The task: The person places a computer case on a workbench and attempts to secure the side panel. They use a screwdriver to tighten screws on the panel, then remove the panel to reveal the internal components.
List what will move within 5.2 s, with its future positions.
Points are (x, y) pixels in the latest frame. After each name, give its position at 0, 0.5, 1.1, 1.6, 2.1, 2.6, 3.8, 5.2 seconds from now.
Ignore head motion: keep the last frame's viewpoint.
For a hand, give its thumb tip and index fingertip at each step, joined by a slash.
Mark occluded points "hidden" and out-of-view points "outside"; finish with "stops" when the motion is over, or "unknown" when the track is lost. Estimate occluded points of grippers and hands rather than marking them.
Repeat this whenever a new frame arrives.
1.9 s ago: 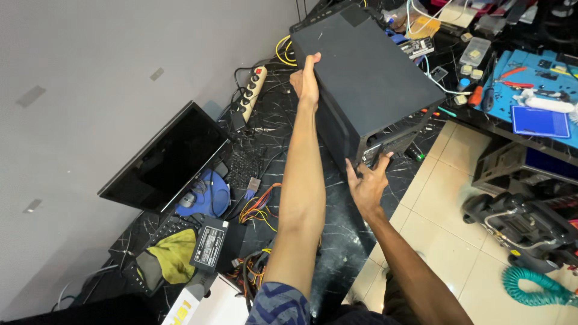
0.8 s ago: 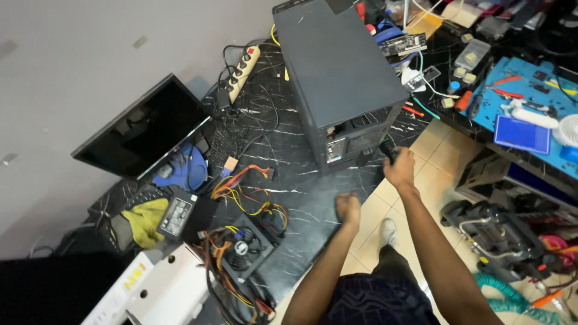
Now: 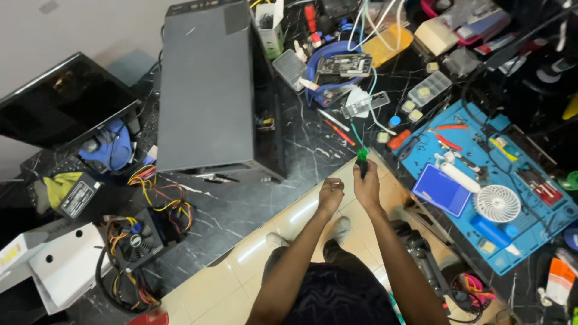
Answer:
dark grey computer case: (215, 95) (215, 95) (215, 95) (215, 95) (223, 109) (255, 99) (222, 138) (248, 150)
green and black screwdriver: (362, 159) (372, 117) (365, 120) stops
left hand: (346, 185)/(345, 182) (343, 165)/(345, 161) (331, 177)/(334, 173) (252, 208)/(259, 208) (213, 157)/(230, 164) (223, 142)/(235, 153) (176, 197)/(193, 207) (192, 185)/(209, 191)
right hand: (357, 167)/(366, 162) (356, 120)/(375, 121) (332, 137)/(347, 128) (284, 157)/(280, 158) (229, 104)/(262, 102) (290, 98)/(300, 113) (295, 99)/(311, 123) (308, 122)/(304, 124)

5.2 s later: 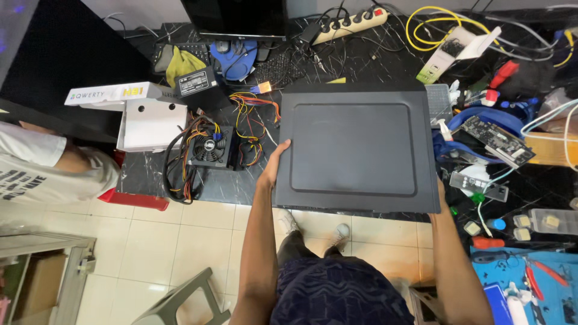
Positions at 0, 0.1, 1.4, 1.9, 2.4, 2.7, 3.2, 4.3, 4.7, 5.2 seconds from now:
left hand: (294, 142)/(293, 153) (294, 141)/(291, 151) (360, 123)/(350, 104) (361, 122)/(349, 105) (359, 122)/(349, 106) (358, 122)/(349, 107) (359, 123)/(353, 104) (364, 124)/(354, 105) (365, 127)/(355, 107) (361, 162)/(355, 135)
right hand: (422, 161)/(414, 160) (420, 167)/(414, 165) (352, 205)/(344, 217) (343, 199)/(340, 214) (347, 200)/(341, 214) (348, 200)/(342, 212) (345, 195)/(335, 211) (345, 198)/(338, 211) (347, 199)/(339, 213) (347, 209)/(339, 216)

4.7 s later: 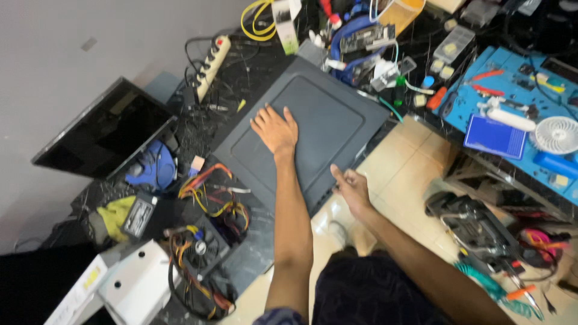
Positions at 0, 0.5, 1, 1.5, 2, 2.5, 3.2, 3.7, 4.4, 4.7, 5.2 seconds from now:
left hand: (287, 111)/(267, 107) (311, 135)/(288, 124) (341, 186)/(324, 158) (344, 187)/(319, 160) (344, 196)/(322, 163) (350, 180)/(322, 164) (342, 174)/(322, 162) (347, 174)/(322, 162) (340, 184)/(324, 165) (337, 177)/(322, 161) (340, 179)/(323, 161)
right hand: (331, 168)/(338, 184) (338, 174)/(340, 185) (342, 162)/(346, 172) (326, 172)/(341, 182) (332, 169)/(341, 185) (333, 169)/(343, 182) (335, 169)/(346, 182) (337, 170)/(347, 183) (327, 173)/(340, 180) (329, 170)/(338, 182) (336, 178)/(340, 186)

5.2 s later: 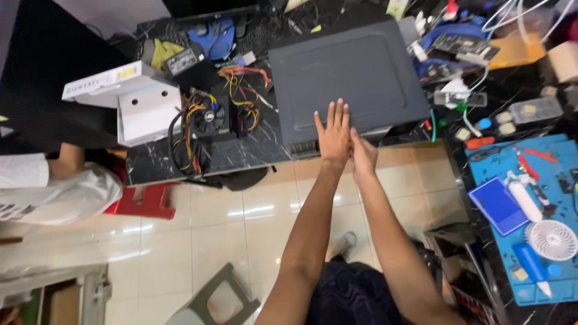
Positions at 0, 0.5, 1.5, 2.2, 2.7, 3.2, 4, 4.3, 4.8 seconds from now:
left hand: (352, 130)/(350, 105) (354, 148)/(348, 108) (393, 110)/(372, 107) (419, 56)/(407, 42) (398, 29)/(367, 21) (365, 36)/(357, 33) (309, 48)/(303, 43) (322, 53)/(308, 42) (390, 60)/(382, 39)
right hand: (350, 126)/(348, 136) (356, 143)/(354, 143) (403, 120)/(399, 121) (437, 68)/(438, 63) (421, 18)/(420, 15) (367, 22)/(363, 20) (318, 53)/(328, 33) (327, 73)/(327, 48) (388, 67)/(389, 61)

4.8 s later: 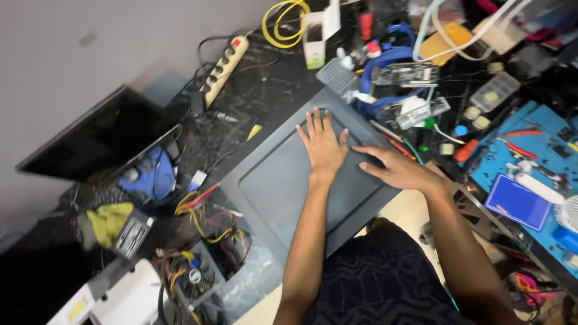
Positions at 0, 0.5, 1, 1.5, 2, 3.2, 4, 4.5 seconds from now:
long blue-handled screwdriver: (479, 155) (479, 155) (479, 155) (479, 155) (488, 152) (319, 117) (243, 87) (218, 95)
left hand: (348, 137)/(328, 120) (453, 145)/(439, 137) (481, 181)/(475, 168) (485, 170)/(485, 163) (472, 178)/(474, 169) (269, 169)/(268, 179) (268, 144)/(273, 138) (266, 144)/(270, 139)
right hand: (361, 171)/(355, 154) (451, 172)/(445, 156) (480, 181)/(496, 157) (485, 172)/(485, 165) (477, 158)/(489, 164) (324, 114)/(325, 103) (239, 89)/(235, 74) (198, 91)/(211, 94)

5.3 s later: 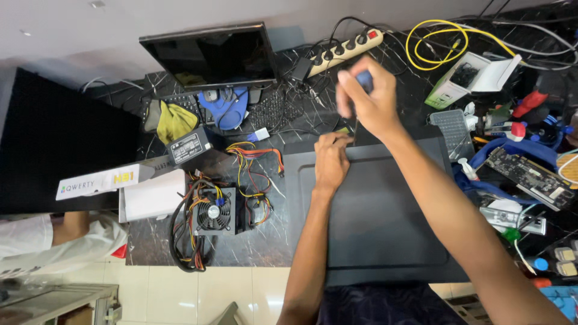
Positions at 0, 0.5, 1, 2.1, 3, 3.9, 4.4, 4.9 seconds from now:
long blue-handled screwdriver: (362, 90) (373, 111) (332, 72) (361, 128) (336, 68) (357, 79) (353, 104) (315, 122)
left hand: (341, 156)/(355, 145) (347, 149)/(357, 139) (344, 150)/(354, 140) (345, 156)/(351, 141) (346, 163)/(349, 139) (347, 157)/(348, 139) (319, 163)/(263, 164) (319, 166)/(282, 161)
right hand: (341, 80)/(352, 92) (356, 94)/(356, 124) (310, 40)/(315, 51) (345, 110)/(348, 136) (314, 28)/(326, 43) (344, 44)/(352, 63) (355, 69)/(358, 98) (314, 92)/(315, 121)

